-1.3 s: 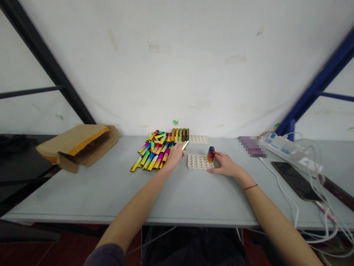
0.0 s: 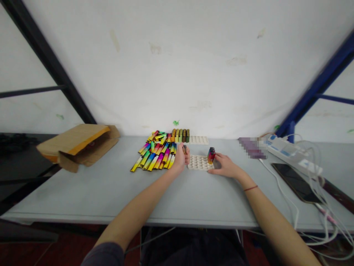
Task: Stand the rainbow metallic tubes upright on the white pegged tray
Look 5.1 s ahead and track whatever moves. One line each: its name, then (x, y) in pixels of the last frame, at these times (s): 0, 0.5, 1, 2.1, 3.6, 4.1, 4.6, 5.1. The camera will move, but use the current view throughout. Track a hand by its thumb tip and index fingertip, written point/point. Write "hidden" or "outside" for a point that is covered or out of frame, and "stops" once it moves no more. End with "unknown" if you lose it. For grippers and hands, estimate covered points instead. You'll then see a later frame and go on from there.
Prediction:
rainbow tube with dark cap: (185, 151) (186, 152) (189, 154) (208, 159) (208, 158) (212, 155) stops
rainbow tube with dark cap: (171, 161) (171, 161) (171, 161) (171, 161) (176, 168) (190, 156) stops
left hand: (183, 140)/(185, 153) (184, 143)/(186, 154) (190, 144)/(192, 150) (209, 161)/(210, 157) (180, 168)/(178, 168) (194, 153)/(195, 156) (187, 142)/(194, 154) (187, 150)/(188, 159)

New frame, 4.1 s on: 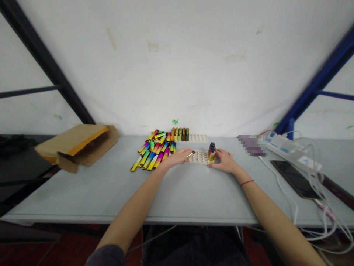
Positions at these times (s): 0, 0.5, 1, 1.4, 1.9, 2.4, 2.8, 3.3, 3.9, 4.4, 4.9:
rainbow tube with dark cap: (189, 155) (190, 155) (188, 156) (188, 157) (194, 154) (204, 160) (205, 160) stops
rainbow tube with blue cap: hidden hidden hidden hidden hidden hidden hidden (147, 149) (149, 149) (173, 146) (181, 155)
left hand: (193, 152)/(195, 155) (187, 141)/(194, 153) (186, 149)/(188, 158) (186, 148)/(188, 158) (199, 149)/(197, 152) (208, 161)/(210, 159) (207, 161)/(209, 157) (156, 152)/(151, 152) (156, 154)/(149, 155) (170, 133)/(172, 139) (179, 142)/(182, 156)
right hand: (208, 165)/(210, 155) (208, 163)/(210, 154) (208, 163)/(210, 154) (208, 164)/(210, 155) (203, 168)/(206, 155) stops

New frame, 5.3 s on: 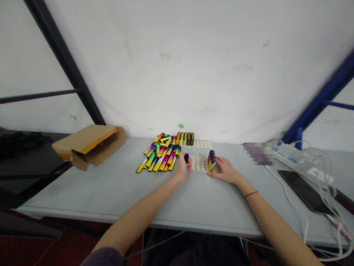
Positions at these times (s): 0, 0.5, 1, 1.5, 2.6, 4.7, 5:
rainbow tube with blue cap: (186, 160) (187, 161) (192, 151) (201, 151) (205, 155) stops
rainbow tube with blue cap: hidden hidden (180, 151) (180, 151) (179, 150) (186, 149) (187, 150)
left hand: (185, 149)/(188, 161) (187, 151)/(188, 161) (194, 141)/(195, 147) (204, 152)/(205, 150) (181, 148)/(176, 149) (187, 140)/(187, 152) (186, 142)/(188, 152)

